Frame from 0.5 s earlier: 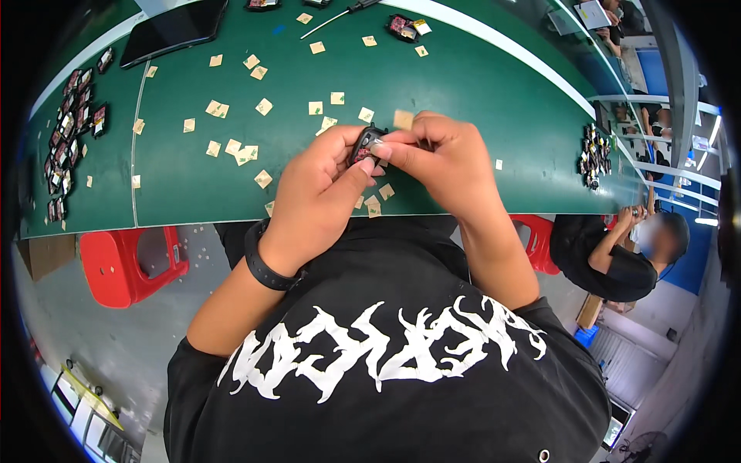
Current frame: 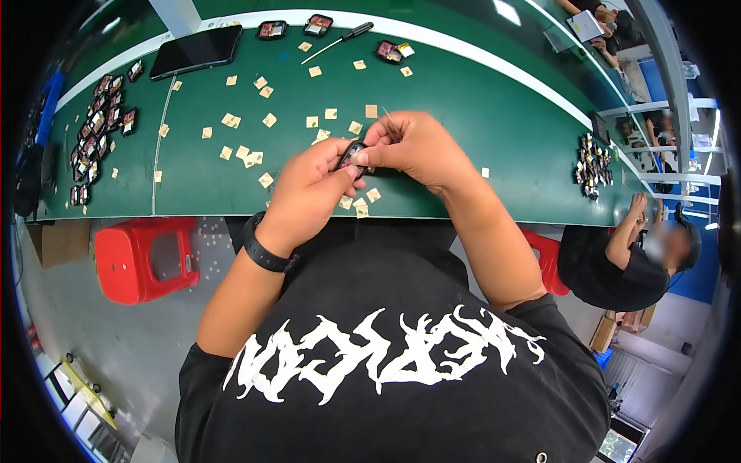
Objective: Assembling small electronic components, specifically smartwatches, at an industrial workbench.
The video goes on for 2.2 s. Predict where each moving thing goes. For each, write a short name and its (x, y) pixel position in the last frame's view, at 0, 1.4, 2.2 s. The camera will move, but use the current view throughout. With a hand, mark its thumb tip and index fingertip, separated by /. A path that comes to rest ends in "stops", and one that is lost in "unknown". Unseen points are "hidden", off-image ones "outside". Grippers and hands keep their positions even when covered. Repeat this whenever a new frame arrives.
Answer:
beige adhesive square: (372, 111) (401, 174) hidden
metal tweezers: (387, 118) (427, 179) hidden
right hand: (358, 155)/(368, 149) (408, 189)/(428, 177) (421, 199)/(397, 171)

